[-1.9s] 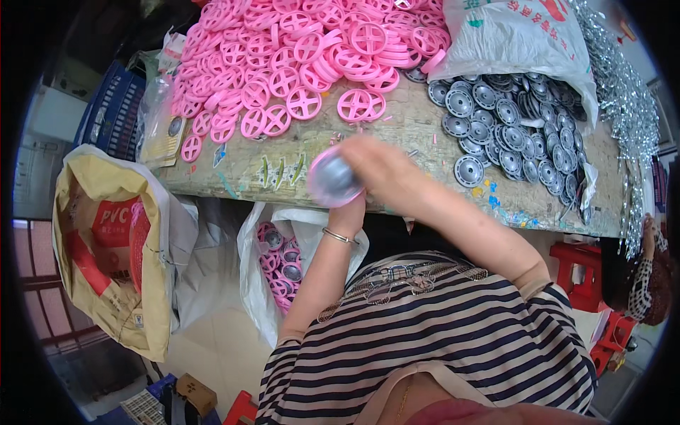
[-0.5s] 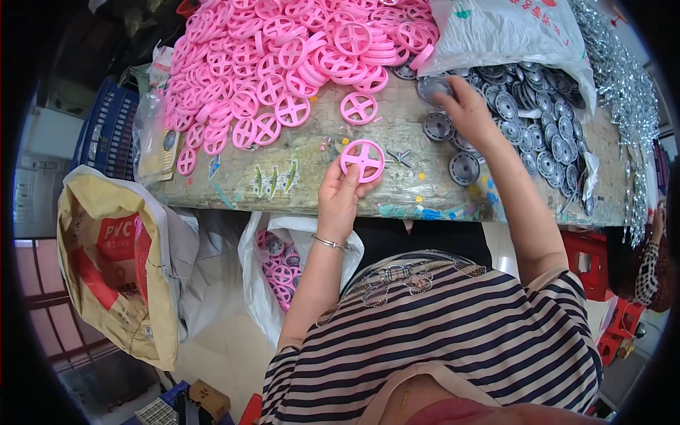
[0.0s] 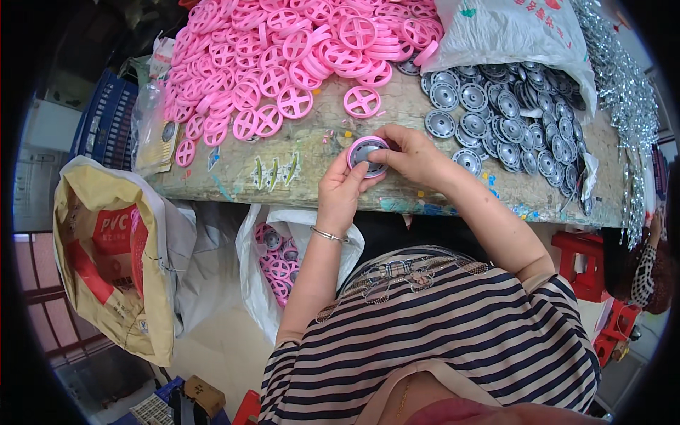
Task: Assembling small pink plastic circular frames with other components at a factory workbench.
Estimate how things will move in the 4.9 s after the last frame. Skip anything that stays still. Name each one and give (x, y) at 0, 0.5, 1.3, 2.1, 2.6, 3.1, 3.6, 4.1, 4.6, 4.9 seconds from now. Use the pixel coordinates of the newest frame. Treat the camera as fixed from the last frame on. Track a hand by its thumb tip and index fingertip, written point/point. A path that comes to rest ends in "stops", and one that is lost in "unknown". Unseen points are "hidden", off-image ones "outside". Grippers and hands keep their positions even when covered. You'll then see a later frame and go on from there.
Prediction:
pink plastic wheel frame: (369, 156) (332, 169) hidden hidden hidden hidden hidden hidden hidden hidden
gray hubcap disc: (369, 159) (332, 170) hidden hidden hidden hidden hidden hidden hidden hidden
pink plastic wheel frame: (362, 102) (362, 102) (361, 163) (370, 155) (368, 159) (372, 150) (364, 169) (276, 229) hidden hidden
gray hubcap disc: (446, 82) (446, 82) (446, 82) (375, 155) (368, 160) (370, 154) (364, 171) hidden hidden hidden
left hand: (365, 164)/(364, 143) (349, 161)/(345, 142) (353, 161)/(349, 145) (368, 163)/(366, 140) (363, 162)/(366, 143) (369, 166)/(354, 133) (369, 166)/(366, 143) (354, 167)/(354, 139) (375, 172)/(371, 146) (355, 163)/(358, 142)
right hand: (372, 158)/(368, 143) (339, 163)/(339, 147) (383, 147)/(386, 145) (381, 150)/(378, 128) (371, 160)/(374, 148) (374, 151)/(372, 143) (363, 168)/(356, 159) (285, 209)/(281, 180) (339, 77)/(345, 58) (360, 111)/(371, 104)

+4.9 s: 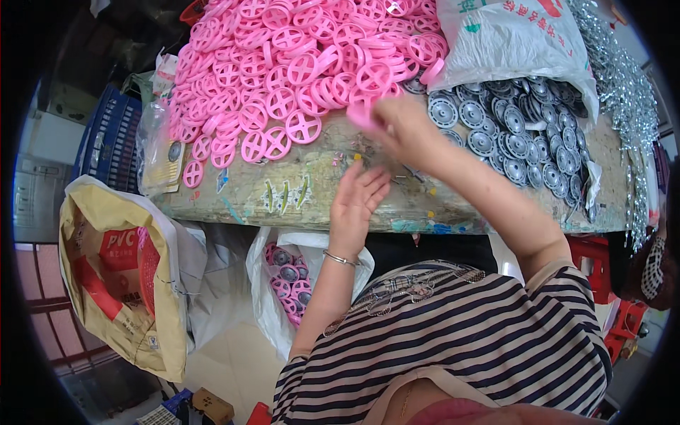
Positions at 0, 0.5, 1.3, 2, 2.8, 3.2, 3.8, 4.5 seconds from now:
pink plastic wheel frame: (364, 116) (375, 176) (380, 177) (374, 178) hidden hidden hidden hidden
gray hubcap disc: (443, 113) (441, 113) (384, 184) (376, 185) hidden hidden hidden hidden
pink plastic wheel frame: hidden hidden hidden hidden hidden (371, 151) (375, 177) (374, 178)
pink plastic wheel frame: hidden hidden hidden hidden hidden (368, 115) (357, 154) (357, 154)
left hand: (365, 185)/(367, 163) (365, 180)/(368, 165) (378, 188)/(375, 163) (390, 194)/(373, 161) (390, 198)/(379, 167) (379, 188)/(372, 161) (367, 181)/(372, 165) (365, 182)/(370, 166)
right hand: (369, 133)/(379, 125) (436, 120)/(440, 99) (384, 177)/(379, 164) (378, 179)/(378, 173) (370, 97)/(367, 78) (390, 100)/(385, 101) (434, 114)/(446, 84) (431, 121)/(440, 93)

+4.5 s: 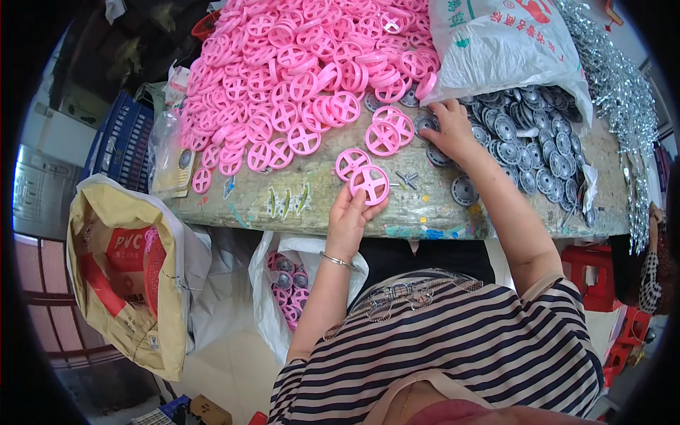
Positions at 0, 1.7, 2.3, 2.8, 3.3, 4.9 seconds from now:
gray hubcap disc: (426, 125) (379, 187) hidden hidden hidden hidden
pink plastic wheel frame: (353, 165) (353, 165) (352, 165) (374, 148) (371, 188) hidden
left hand: (361, 189)/(366, 174) (369, 189)/(374, 171) (345, 191)/(342, 180) (345, 188)/(334, 174) (361, 189)/(364, 176) (368, 193)/(363, 171)
right hand: (425, 132)/(433, 105) (383, 186)/(381, 176) (348, 169)/(348, 151) (381, 135)/(381, 131) (443, 167)/(451, 140) (384, 150)/(386, 115)

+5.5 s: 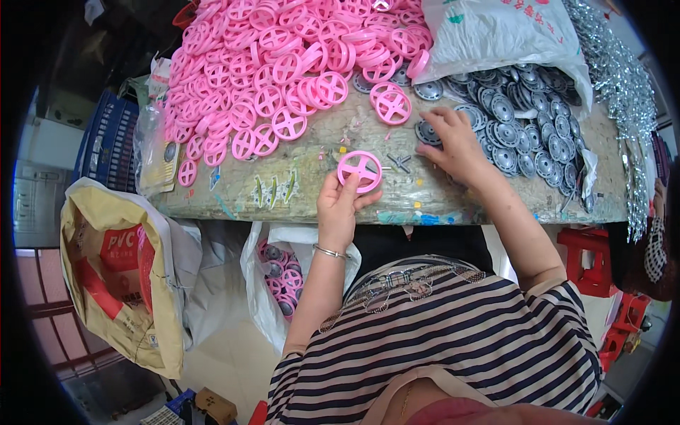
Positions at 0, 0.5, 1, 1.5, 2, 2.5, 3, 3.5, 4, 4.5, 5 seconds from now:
pink plastic wheel frame: (359, 171) (366, 172) (366, 175) (298, 251) hidden hidden hidden hidden hidden hidden hidden
gray hubcap disc: (430, 132) (370, 171) (366, 176) (299, 252) hidden hidden hidden hidden hidden hidden hidden
pink plastic wheel frame: (393, 107) (393, 107) (393, 107) (393, 107) (368, 142) (382, 132) (371, 174) (369, 172) (368, 170) (367, 177) (366, 151)
gray hubcap disc: (428, 89) (428, 89) (428, 89) (428, 89) (428, 89) (428, 89) (428, 88) (426, 101) (368, 171) (367, 178) (364, 152)
pink plastic wheel frame: (386, 95) (386, 95) (386, 95) (386, 95) (385, 142) (394, 130) stops
left hand: (355, 176)/(359, 168) (365, 179)/(363, 159) (368, 185)/(364, 161) (373, 189)/(352, 157) (367, 181)/(358, 158) (365, 178)/(353, 156) (362, 179)/(364, 166) (362, 180)/(362, 164) (365, 181)/(364, 159) (355, 177)/(361, 162) (346, 176)/(356, 160)
right hand: (428, 134)/(430, 115) (376, 162)/(374, 149) (366, 178)/(371, 166) (324, 194)/(319, 169) (384, 132)/(387, 108) (384, 135)/(393, 118) (426, 98)/(437, 80) (418, 105)/(421, 99) (372, 171)/(369, 152) (370, 179)/(369, 167) (376, 149)/(373, 149)

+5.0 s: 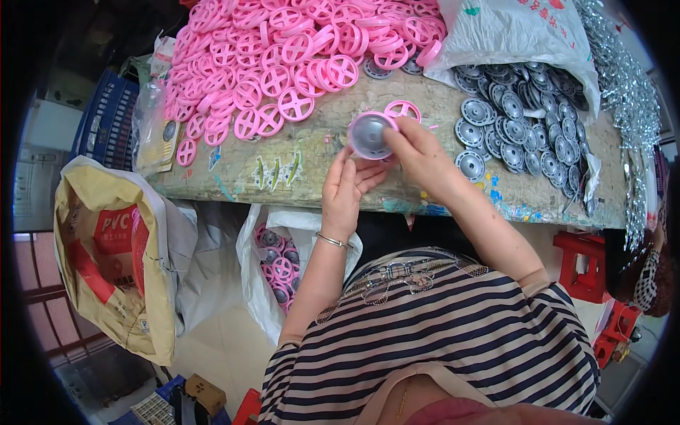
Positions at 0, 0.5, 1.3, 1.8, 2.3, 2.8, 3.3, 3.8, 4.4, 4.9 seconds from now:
pink plastic wheel frame: (429, 53) (427, 51) (369, 159) (377, 159) (372, 154) (376, 164) (290, 234) hidden hidden hidden
gray hubcap disc: hidden hidden hidden (458, 77) (374, 154) (377, 166) (293, 237) hidden hidden hidden
pink plastic wheel frame: (403, 115) (403, 115) (403, 115) (403, 115) (403, 115) (403, 115) (403, 115) (375, 148) (367, 159) (371, 154)
gray hubcap disc: hidden hidden hidden (441, 94) (441, 94) (441, 94) (441, 94) (441, 94) (436, 75) (371, 156)
left hand: (350, 161)/(361, 145) (364, 164)/(364, 145) (361, 161)/(364, 155) (374, 176)/(369, 157) (378, 176)/(354, 138) (365, 164)/(364, 149) (354, 162)/(350, 141) (361, 160)/(353, 138) (366, 157)/(369, 150) (364, 163)/(366, 141)
right hand: (384, 134)/(379, 135) (434, 55)/(429, 35) (470, 93)/(476, 83) (470, 71)/(465, 68) (378, 153)/(382, 136) (376, 167)/(380, 153) (352, 164)/(349, 128) (387, 135)/(384, 130) (434, 86)/(437, 69) (377, 154)/(372, 133)

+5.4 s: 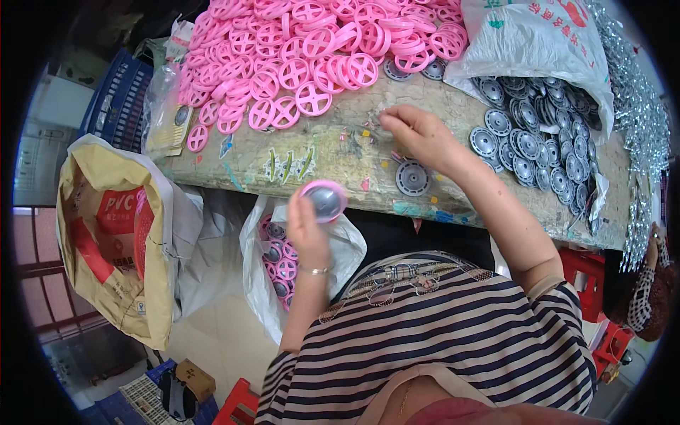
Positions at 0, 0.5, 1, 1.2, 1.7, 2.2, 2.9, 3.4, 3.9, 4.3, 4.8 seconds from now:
pink plastic wheel frame: (361, 69) (374, 63) (376, 198) (388, 212) (385, 199) (398, 197) (294, 257) hidden hidden hidden hidden
gray hubcap disc: (412, 177) (412, 177) (413, 175) (415, 165) (384, 197) (396, 194) (294, 257) hidden hidden hidden hidden
pink plastic wheel frame: hidden hidden (350, 93) (350, 93) (350, 93) (350, 93) (348, 94) (362, 150) (375, 153) (370, 153) (375, 158)
gray hubcap disc: (398, 69) (398, 69) (398, 69) (398, 69) (398, 69) (398, 69) (398, 69) (398, 69) (416, 83) (388, 135) (377, 159)
left hand: (303, 199)/(309, 185) (275, 236)/(275, 225) (372, 192)/(364, 175) (386, 203)/(383, 187) (359, 186)/(374, 176) (389, 204)/(382, 176) (272, 245)/(269, 237) (344, 185)/(337, 165) (372, 155)/(366, 142) (371, 162)/(366, 145) (373, 166)/(370, 143)
right hand: (382, 125)/(381, 121) (373, 73)/(377, 61) (411, 190)/(416, 149) (414, 175)/(421, 146) (397, 215)/(385, 195) (402, 202)/(398, 175) (344, 115)/(350, 81) (362, 144)/(360, 139) (409, 94)/(416, 73) (396, 141)/(388, 125) (382, 157)/(383, 148)

